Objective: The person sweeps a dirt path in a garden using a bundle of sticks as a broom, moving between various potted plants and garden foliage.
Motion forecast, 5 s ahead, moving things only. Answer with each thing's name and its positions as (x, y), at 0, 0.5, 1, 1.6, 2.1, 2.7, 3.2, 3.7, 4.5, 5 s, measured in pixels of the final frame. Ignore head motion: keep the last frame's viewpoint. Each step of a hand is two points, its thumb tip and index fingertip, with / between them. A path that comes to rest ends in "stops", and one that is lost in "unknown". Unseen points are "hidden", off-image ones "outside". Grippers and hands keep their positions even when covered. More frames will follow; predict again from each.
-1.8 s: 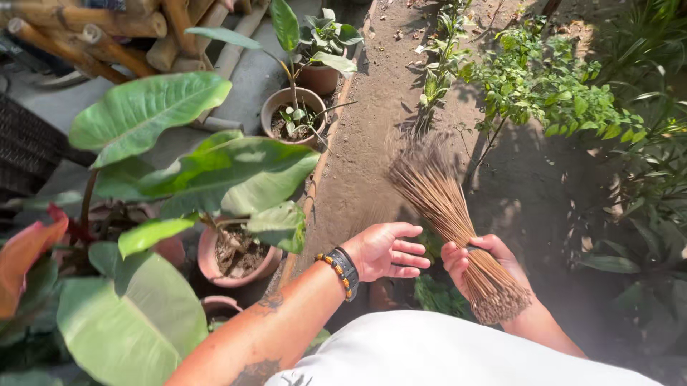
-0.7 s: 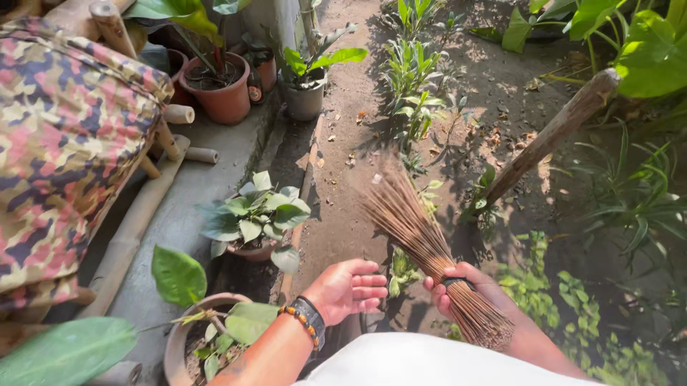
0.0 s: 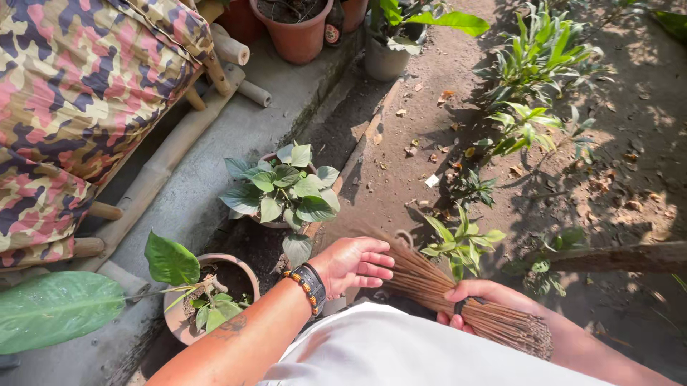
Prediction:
stick bundle broom: (432, 287) (489, 113) (420, 115) (385, 77) (456, 58) outside (439, 76) (410, 79) (405, 75) outside
left hand: (380, 245)/(387, 251) (431, 150)/(433, 162) (424, 133)/(424, 144) (370, 91)/(374, 103) (387, 61)/(389, 74) outside outside/(475, 5) outside outside outside
right hand: (455, 297)/(446, 305) (490, 124)/(488, 133) (443, 115)/(436, 127) (402, 69)/(393, 85) (461, 65)/(456, 75) outside/(503, 2) (420, 69)/(412, 85) (403, 72)/(397, 73) (404, 66)/(398, 68) outside

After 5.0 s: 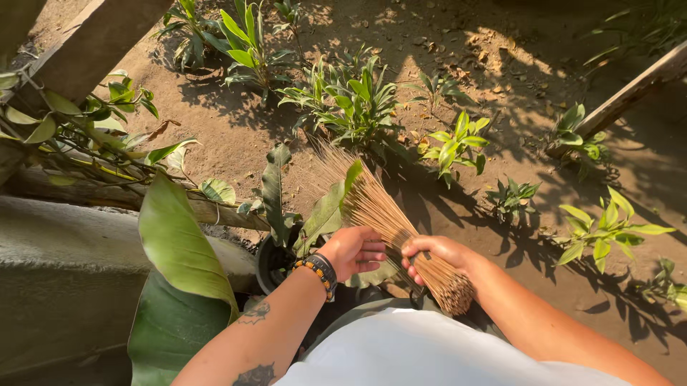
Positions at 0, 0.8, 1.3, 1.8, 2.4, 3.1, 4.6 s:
stick bundle broom: (393, 227) (491, 59) (650, 77) (471, 55) outside (518, 8) outside
left hand: (372, 231)/(381, 239) (480, 86)/(482, 100) (684, 91)/(665, 113) (464, 75)/(472, 76) outside (521, 13)/(523, 19) outside
right hand: (407, 251)/(406, 254) (511, 69)/(504, 80) (675, 70)/(651, 85) (468, 31)/(463, 41) outside (513, 6)/(506, 14) outside/(565, 2)

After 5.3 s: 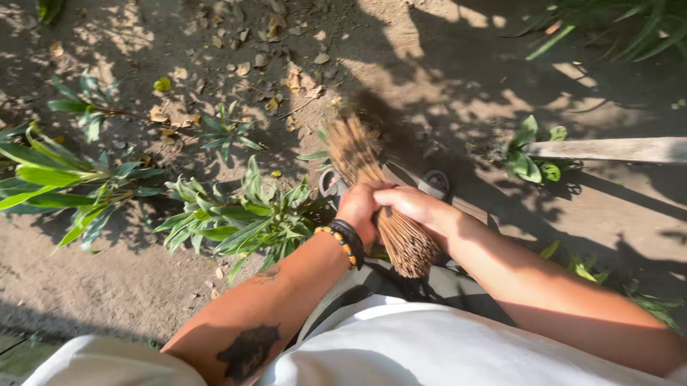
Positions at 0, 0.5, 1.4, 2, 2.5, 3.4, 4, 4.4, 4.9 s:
stick bundle broom: (374, 184) (375, 201) (313, 122) (378, 110) (299, 44) (151, 49) outside outside outside
left hand: (387, 181)/(397, 183) (382, 211)/(382, 206) (323, 123)/(332, 124) (393, 126)/(385, 119) (304, 35)/(313, 35) (155, 39)/(165, 37) outside outside outside
right hand: (378, 198)/(372, 205) (358, 230)/(356, 223) (313, 136)/(309, 141) (366, 144)/(370, 128) (300, 58)/(299, 59) (150, 57)/(158, 60) outside outside outside

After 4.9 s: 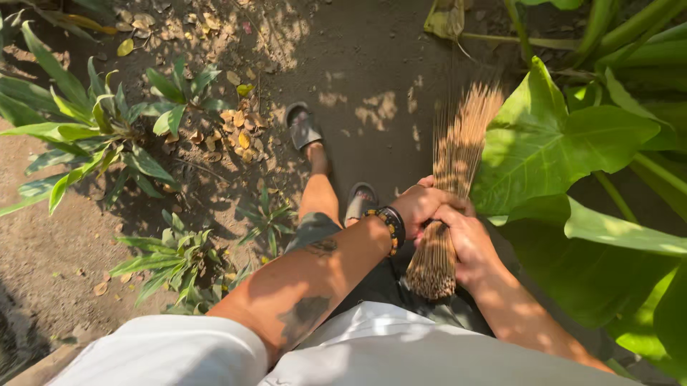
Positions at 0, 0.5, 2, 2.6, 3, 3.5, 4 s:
stick bundle broom: (452, 184) outside outside outside outside outside outside
left hand: (450, 193)/(449, 187) outside outside outside outside outside outside
right hand: (431, 205)/(430, 194) (196, 12)/(196, 1) outside outside outside outside outside

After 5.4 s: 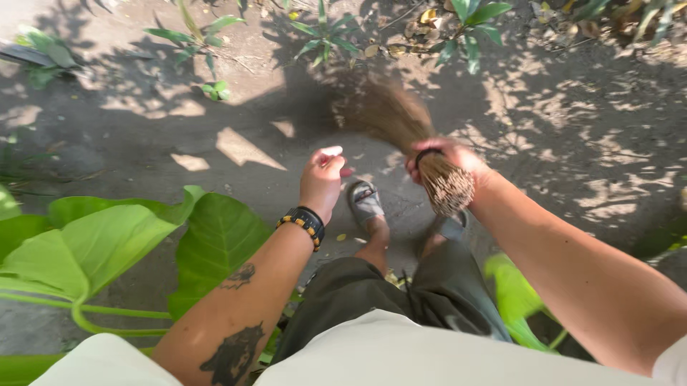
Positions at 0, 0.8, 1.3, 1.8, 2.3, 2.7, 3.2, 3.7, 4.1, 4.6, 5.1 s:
stick bundle broom: (410, 131) outside outside outside outside outside outside outside outside outside outside
left hand: (340, 159)/(341, 151) (367, 132)/(369, 134) (419, 51)/(422, 59) outside/(413, 0) outside/(502, 11) (541, 20)/(534, 33) outside/(681, 85) outside outside outside outside
right hand: (411, 144)/(407, 154) outside outside outside outside outside/(685, 40) outside outside outside outside outside

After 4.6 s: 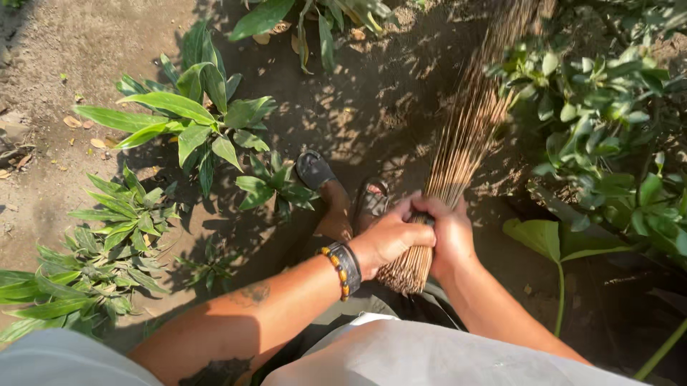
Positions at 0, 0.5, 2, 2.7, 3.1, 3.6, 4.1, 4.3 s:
stick bundle broom: (451, 177) (332, 58) (178, 14) (50, 5) outside outside outside outside
left hand: (431, 236)/(424, 201) (342, 93)/(337, 75) (188, 91)/(201, 98) (150, 97)/(168, 99) (100, 150)/(109, 133) (65, 245)/(66, 229) (71, 187)/(94, 172) (80, 169)/(96, 162)
right hand: (424, 204)/(436, 188) (327, 70)/(324, 69) (196, 15)/(206, 31) (51, 5)/(71, 20) outside outside outside outside

